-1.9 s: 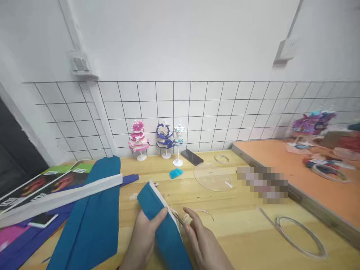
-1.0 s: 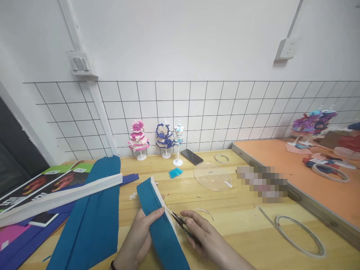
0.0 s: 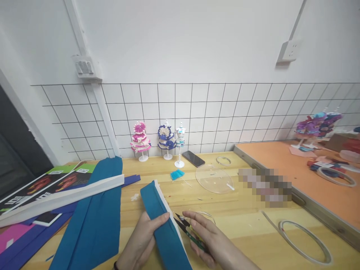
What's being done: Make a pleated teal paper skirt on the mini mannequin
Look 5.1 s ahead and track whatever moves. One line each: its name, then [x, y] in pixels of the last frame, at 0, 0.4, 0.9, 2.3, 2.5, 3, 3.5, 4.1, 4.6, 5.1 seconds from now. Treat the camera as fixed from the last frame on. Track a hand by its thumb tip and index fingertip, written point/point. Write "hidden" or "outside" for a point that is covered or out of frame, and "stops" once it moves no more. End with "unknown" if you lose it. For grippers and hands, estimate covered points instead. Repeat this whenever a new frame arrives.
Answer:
black and yellow thread snips: [190, 232] [189, 232] [185, 226] [185, 224] [185, 224] [185, 223] [183, 223] [182, 223] stops
left hand: [171, 212]/[171, 204] [176, 214]/[175, 206] [179, 215]/[176, 209] [181, 217]/[176, 208] [181, 217]/[176, 207] [183, 219]/[178, 211] [173, 211]/[172, 206] [174, 210]/[172, 202] [174, 212]/[172, 203] [174, 211]/[168, 197]
right hand: [190, 217]/[182, 216] [190, 219]/[181, 213] [189, 222]/[183, 212] [189, 220]/[183, 213] [189, 219]/[183, 214] [189, 220]/[185, 215] [188, 222]/[183, 218] [187, 223]/[183, 218] [189, 221]/[183, 217] [186, 227]/[184, 215]

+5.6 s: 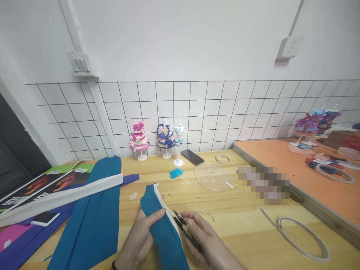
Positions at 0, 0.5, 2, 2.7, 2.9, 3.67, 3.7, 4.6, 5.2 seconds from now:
black and yellow thread snips: [187, 232] [192, 223] [193, 217] [202, 206] [203, 204] [190, 219] stops
left hand: [166, 206]/[164, 198] [167, 209]/[163, 195] [179, 221]/[177, 212] [174, 216]/[175, 206] [174, 214]/[174, 206] [177, 218]/[175, 215] [177, 218]/[175, 215] [178, 223]/[179, 216] [179, 220]/[183, 216]
right hand: [187, 214]/[181, 217] [192, 210]/[182, 211] [180, 231]/[182, 225] [193, 212]/[194, 196] [192, 216]/[192, 203] [178, 234]/[181, 223] [178, 235]/[181, 223] [183, 227]/[185, 220] [183, 232]/[183, 223]

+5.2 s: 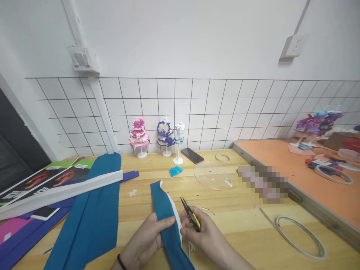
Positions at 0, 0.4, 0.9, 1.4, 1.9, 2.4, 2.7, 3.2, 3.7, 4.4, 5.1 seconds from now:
black and yellow thread snips: [191, 214] [192, 215] [200, 204] [212, 193] [188, 232] [189, 235] [187, 230] [186, 224] [187, 227] [188, 228] [187, 224]
left hand: [178, 217]/[182, 213] [175, 211]/[175, 210] [173, 210]/[177, 205] [170, 208]/[172, 200] [171, 210]/[171, 203] [172, 211]/[171, 202] [179, 217]/[175, 209] [182, 218]/[178, 212] stops
right hand: [182, 229]/[183, 220] [183, 229]/[183, 219] [195, 210]/[192, 204] [201, 195]/[201, 194] [188, 217]/[185, 239] [187, 218]/[187, 243] [188, 218]/[185, 239] [186, 220]/[183, 236] [188, 225]/[179, 222] [188, 216]/[181, 218] [188, 215]/[183, 234]

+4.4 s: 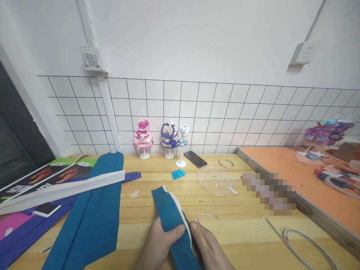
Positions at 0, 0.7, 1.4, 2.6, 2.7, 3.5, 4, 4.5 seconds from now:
black and yellow thread snips: [192, 235] [191, 231] [190, 229] [183, 226] [182, 226] [185, 228] stops
left hand: [185, 225]/[182, 217] [186, 223]/[181, 216] [185, 223]/[180, 217] [176, 213]/[172, 205] [177, 214]/[172, 206] [181, 217]/[174, 207] [182, 218]/[175, 208] [184, 220]/[176, 210]
right hand: [193, 223]/[183, 224] [192, 221]/[186, 241] [191, 220]/[188, 242] [187, 225]/[188, 247] [187, 225]/[187, 248] [192, 224]/[182, 241] [191, 223]/[179, 238] [190, 225]/[180, 226]

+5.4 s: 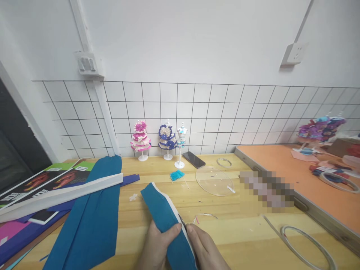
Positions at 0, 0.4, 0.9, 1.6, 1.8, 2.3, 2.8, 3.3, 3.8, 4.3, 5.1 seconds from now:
left hand: [182, 222]/[176, 214] [183, 222]/[177, 213] [183, 222]/[175, 211] [175, 214]/[168, 205] [174, 213]/[165, 203] [174, 213]/[167, 206] [170, 210]/[162, 203] [176, 215]/[169, 208] [181, 221]/[173, 213] [182, 221]/[174, 213] [182, 222]/[175, 215]
right hand: [189, 223]/[183, 242] [187, 223]/[184, 245] [186, 223]/[186, 244] [184, 227]/[188, 248] [185, 226]/[189, 246] [186, 226]/[188, 248] [188, 227]/[179, 241] [192, 226]/[180, 245] [193, 227]/[181, 227] [192, 224]/[180, 227] [188, 222]/[184, 241]

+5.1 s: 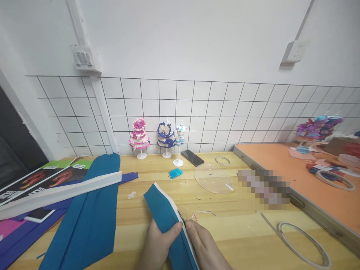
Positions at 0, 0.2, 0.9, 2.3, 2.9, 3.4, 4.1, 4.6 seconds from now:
teal crepe paper strip with white edge: [172, 227] [173, 226] [175, 236] [162, 227] [164, 227] [165, 228] [165, 230] [161, 231]
black and yellow thread snips: [183, 222] [183, 221] [182, 218] [179, 227] [179, 224] [181, 226] [184, 226] [192, 234]
left hand: [181, 219]/[174, 213] [181, 219]/[174, 213] [168, 205]/[172, 200] [170, 207]/[164, 204] [171, 207]/[166, 202] [168, 205]/[163, 201] [170, 207]/[165, 205] [162, 202]/[157, 200]
right hand: [186, 220]/[182, 238] [186, 219]/[183, 239] [186, 221]/[183, 241] [181, 229]/[182, 246] [183, 224]/[186, 246] [185, 223]/[178, 244] [188, 218]/[190, 244] [193, 216]/[186, 245]

